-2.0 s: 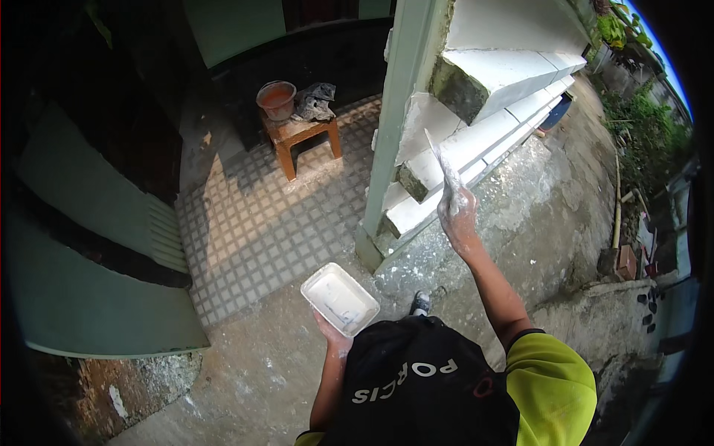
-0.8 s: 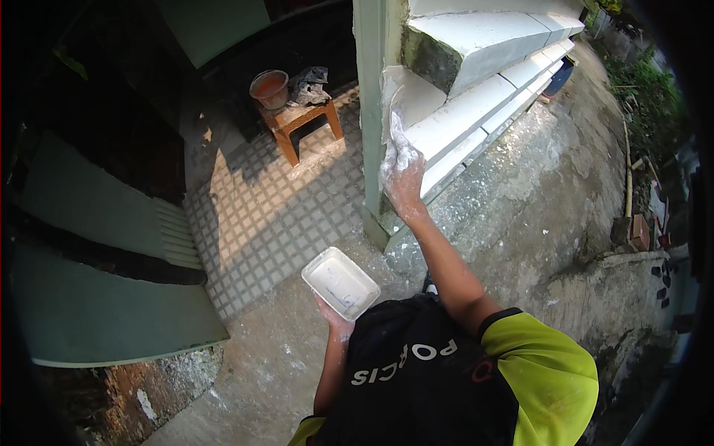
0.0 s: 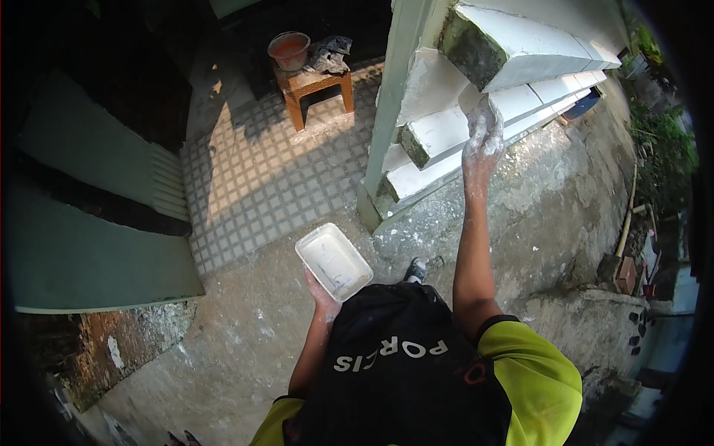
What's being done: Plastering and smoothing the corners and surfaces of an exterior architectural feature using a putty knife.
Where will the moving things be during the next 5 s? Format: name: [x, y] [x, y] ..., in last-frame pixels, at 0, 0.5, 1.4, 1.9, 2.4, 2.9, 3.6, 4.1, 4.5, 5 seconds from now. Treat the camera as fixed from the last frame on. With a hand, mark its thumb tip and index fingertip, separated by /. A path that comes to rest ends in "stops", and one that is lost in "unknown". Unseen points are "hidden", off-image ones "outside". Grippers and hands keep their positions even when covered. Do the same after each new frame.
white rectangular plastic plaster tub: [334, 262] [333, 260] [327, 259] [328, 259] [325, 261] [329, 259] [323, 260] stops
wide plaster-covered putty knife: [475, 104] [480, 103] [466, 116] [477, 112] [488, 106] [470, 109] [435, 101] [402, 138] [394, 123] [393, 116]
left hand: [304, 268]/[321, 250] [303, 265]/[319, 248] [295, 265]/[312, 244] [298, 263]/[316, 241] [295, 265]/[313, 244] [298, 263]/[316, 244] [293, 267]/[310, 247] stops
right hand: [479, 119]/[488, 105] [484, 115]/[487, 97] [459, 140]/[474, 114] [477, 131]/[483, 111] [487, 120]/[489, 109] [459, 129]/[469, 108] [428, 146]/[424, 131] [414, 158]/[414, 137] [408, 137]/[410, 120] [408, 134]/[417, 112]

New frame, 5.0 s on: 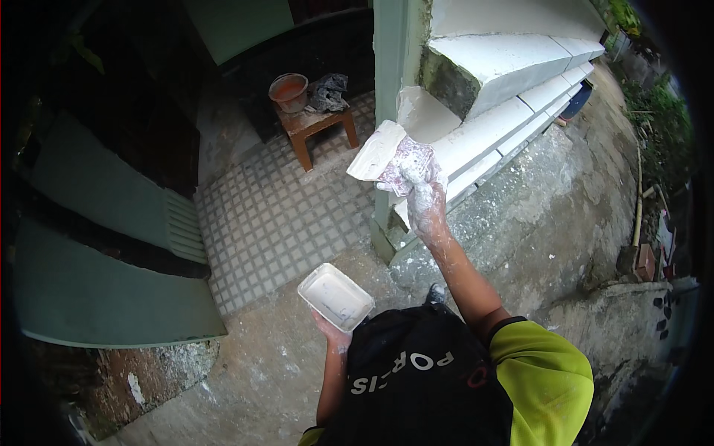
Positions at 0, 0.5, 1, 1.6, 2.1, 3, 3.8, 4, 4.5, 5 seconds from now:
white rectangular plastic plaster tub: [336, 298] [336, 297] [337, 300] [336, 300] [339, 299] [346, 299] [349, 297] [354, 298] [416, 261] [454, 251]
wide plaster-covered putty knife: [387, 155] [385, 153] [383, 170] [396, 157] [423, 134] [430, 145] [413, 122] [376, 165] [461, 244] [484, 243]
left hand: [308, 308]/[321, 287] [309, 306]/[323, 286] [311, 309]/[323, 289] [308, 310]/[322, 289] [312, 308]/[325, 289] [316, 303]/[334, 284] [322, 301]/[338, 284] [325, 301]/[344, 282] [385, 249]/[408, 244] [430, 244]/[445, 240]
right hand: [403, 171]/[409, 147] [398, 172]/[404, 152] [395, 176]/[399, 159] [407, 174]/[415, 153] [421, 174]/[420, 164] [424, 155]/[430, 134] [402, 167]/[410, 148] [386, 215]/[393, 199] [465, 258]/[472, 236] [482, 274]/[485, 256]

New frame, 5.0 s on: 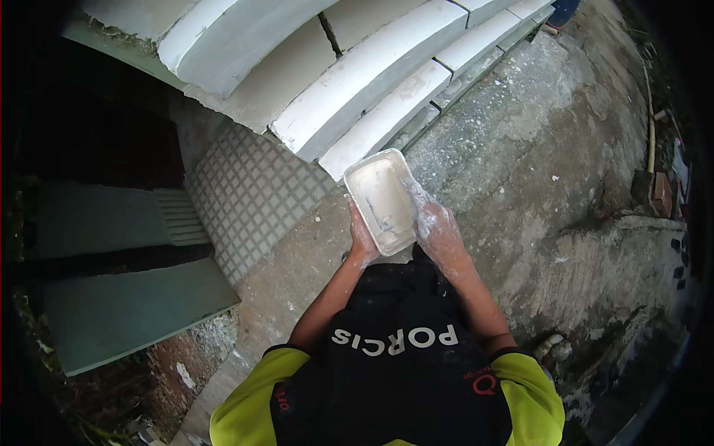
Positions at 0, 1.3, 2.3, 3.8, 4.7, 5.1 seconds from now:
white rectangular plastic plaster tub: [383, 202] [410, 235] [439, 206] [376, 241] [326, 277] [331, 296]
wide plaster-covered putty knife: [412, 190] [429, 222] [453, 196] [394, 239] [350, 155] [274, 74]
left hand: [346, 201]/[374, 189] [372, 238]/[392, 218] [412, 222]/[424, 194] [337, 252]/[359, 226] [300, 292]/[312, 266] [309, 313]/[315, 288]
right hand: [416, 228]/[412, 207] [444, 217]/[443, 201] [467, 199]/[457, 179] [390, 253]/[390, 233] [368, 172]/[378, 135] [278, 93]/[270, 67]

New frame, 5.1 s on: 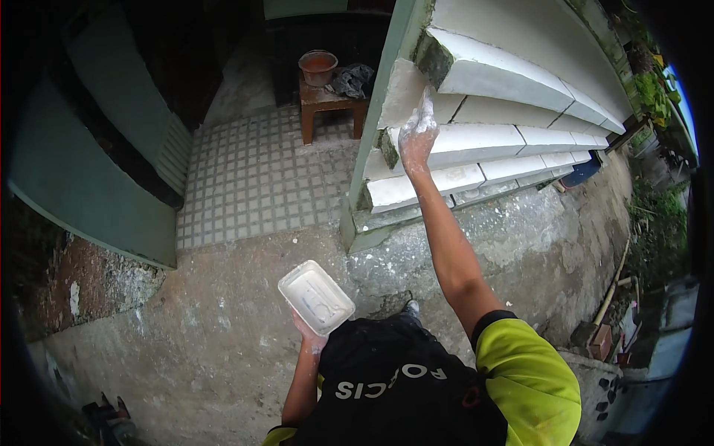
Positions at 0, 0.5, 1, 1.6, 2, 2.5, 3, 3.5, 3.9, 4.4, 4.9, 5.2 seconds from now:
white rectangular plastic plaster tub: [317, 298] [288, 304] [291, 296] [296, 264] [304, 250] [284, 234] [255, 238] [249, 241] [259, 236] stops
wide plaster-covered putty knife: [426, 103] [444, 113] [426, 117] [410, 125] [440, 135] [473, 131] [472, 136] [468, 134] [472, 126] [455, 121] [428, 101] [389, 140]
left hand: [287, 303]/[305, 284] [263, 312]/[278, 294] [267, 305]/[281, 285] [270, 270]/[285, 252] [276, 252]/[294, 237] [255, 229]/[279, 222] [227, 228]/[251, 220] [224, 236]/[245, 226] [232, 229]/[254, 219] [232, 228]/[255, 217] [230, 226]/[251, 215] [238, 221]/[261, 211]
right hand: [419, 115]/[426, 97] [432, 125]/[438, 108] [419, 130]/[428, 114] [415, 143]/[421, 130] [434, 138]/[438, 125] [462, 134]/[473, 130] [465, 134]/[478, 133] [463, 139]/[472, 137] [465, 133]/[478, 124] [449, 128]/[462, 120] [403, 137]/[413, 118] [378, 163]/[389, 150]

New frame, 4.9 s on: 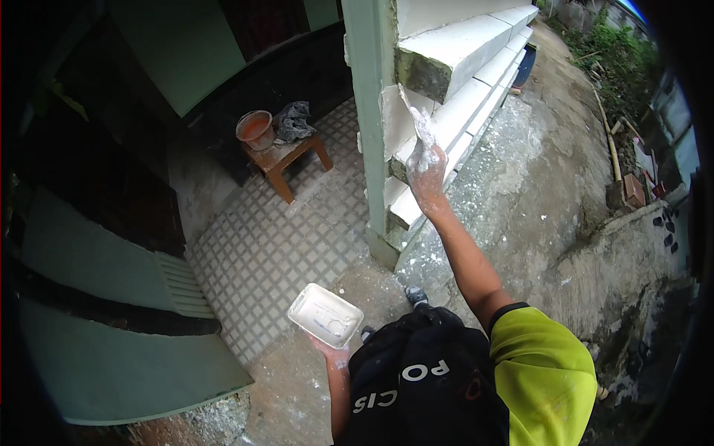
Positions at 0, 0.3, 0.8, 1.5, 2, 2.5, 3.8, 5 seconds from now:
white rectangular plastic plaster tub: [326, 316] [331, 315] [392, 272] [428, 250] [451, 241] [447, 243] [404, 271] [433, 261]
wide plaster-covered putty knife: [414, 111] [406, 168] [421, 268] [440, 241] [471, 217] [454, 228] [456, 215] [464, 80]
left hand: [303, 327]/[313, 304] [310, 319]/[321, 296] [358, 270]/[383, 255] [406, 250]/[417, 238] [429, 248]/[433, 236] [425, 248]/[429, 237] [376, 271]/[388, 259] [417, 269]/[414, 258]
right hand: [411, 156]/[413, 135] [409, 194]/[412, 177] [426, 278]/[430, 253] [448, 253]/[446, 231] [476, 232]/[475, 214] [464, 233]/[457, 220] [471, 213]/[455, 203] [465, 91]/[465, 76]

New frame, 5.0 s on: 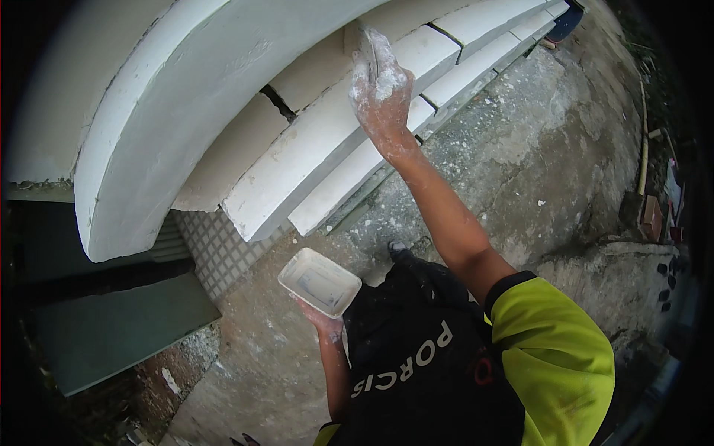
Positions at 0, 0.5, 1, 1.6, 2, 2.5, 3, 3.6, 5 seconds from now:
white rectangular plastic plaster tub: [320, 282] [319, 285] [307, 287] [303, 286] [310, 283] [318, 282] [322, 286] [327, 286] [333, 287]
wide plaster-covered putty knife: [360, 42] [357, 35] [418, 6] [407, 12] [454, 0] [447, 20] [437, 55] [426, 55] [405, 33]
left hand: [292, 295]/[302, 273] [294, 295]/[303, 274] [281, 302]/[289, 280] [278, 303]/[286, 280] [287, 299]/[295, 275] [296, 296]/[304, 275] [303, 301]/[306, 280] [302, 302]/[310, 282] [307, 299]/[320, 279]
right hand: [361, 64]/[366, 33] [352, 72]/[370, 49] [396, 25]/[403, 7] [404, 27]/[409, 10] [447, 13]/[453, 3] [442, 34]/[446, 27] [453, 48]/[457, 39] [439, 42]/[438, 25] [410, 54]/[417, 37]

